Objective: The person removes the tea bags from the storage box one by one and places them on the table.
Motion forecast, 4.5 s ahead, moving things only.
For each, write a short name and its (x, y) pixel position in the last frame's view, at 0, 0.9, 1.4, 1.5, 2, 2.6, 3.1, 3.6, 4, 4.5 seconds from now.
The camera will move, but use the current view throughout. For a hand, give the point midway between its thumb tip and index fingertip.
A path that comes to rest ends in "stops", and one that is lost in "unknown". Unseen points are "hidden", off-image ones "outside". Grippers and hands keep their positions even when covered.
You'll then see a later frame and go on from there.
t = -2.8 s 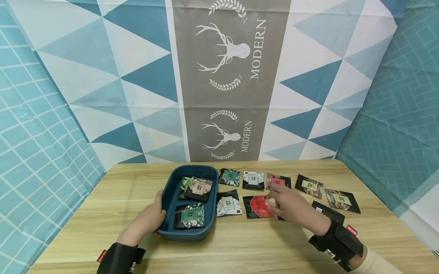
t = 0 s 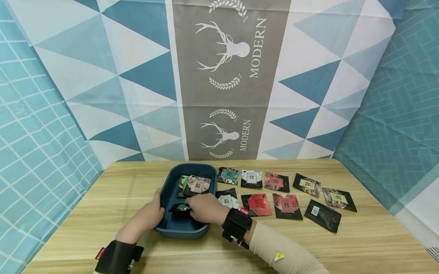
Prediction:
black tea bag with teal label: (182, 209) (196, 190) (225, 198) (229, 202) (228, 230) (228, 237) (231, 240) stops
right hand: (183, 210) (197, 195) (225, 205) (229, 209) (233, 234) (227, 247) (224, 231) (202, 199) (190, 194) (188, 193)

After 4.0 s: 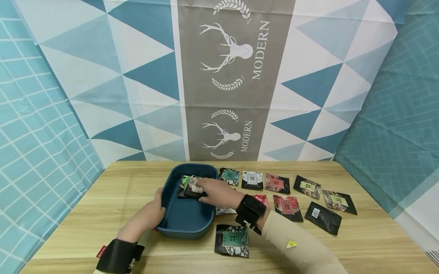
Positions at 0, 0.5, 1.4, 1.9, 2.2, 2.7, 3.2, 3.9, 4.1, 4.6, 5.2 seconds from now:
black tea bag with beige-pink label: (195, 187) (193, 187) (192, 184) (193, 180) (198, 181) (226, 185) (253, 210) (265, 240) (266, 245) (266, 248) (268, 254)
right hand: (192, 194) (189, 192) (188, 186) (189, 182) (197, 182) (225, 187) (252, 212) (259, 244) (259, 252) (256, 252) (212, 214)

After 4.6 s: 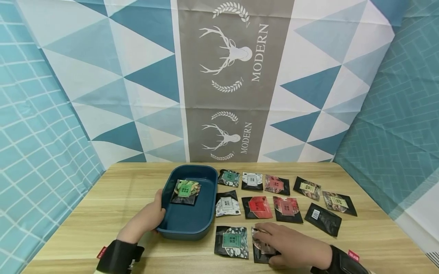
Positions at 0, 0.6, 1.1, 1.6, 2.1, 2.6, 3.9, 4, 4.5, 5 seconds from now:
black tea bag with bright green label: (186, 192) (186, 192) (186, 192) (183, 191) (182, 191) (182, 192) (195, 191) (201, 193) (244, 201) (276, 220)
right hand: (255, 253) (212, 215) (187, 203) (180, 197) (178, 198) (179, 199) (193, 195) (199, 195) (241, 205) (274, 225)

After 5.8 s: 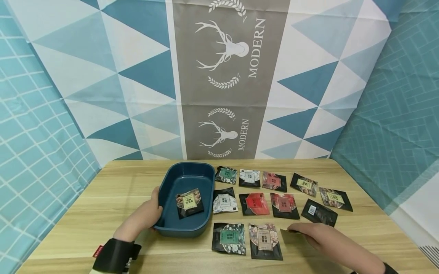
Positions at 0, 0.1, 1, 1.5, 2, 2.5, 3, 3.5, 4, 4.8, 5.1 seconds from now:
black tea bag with bright green label: (291, 231) (291, 231) (298, 249) (300, 242) stops
black tea bag with yellow label: (189, 203) (189, 203) (189, 203) (189, 203) (189, 203) (188, 204) (185, 205) (182, 204) (181, 201) (207, 192) (237, 197)
right hand: (292, 236) (293, 240) (290, 256) (267, 223) (213, 200) (184, 205) (181, 210) (177, 205) (176, 201) (209, 193) (240, 201)

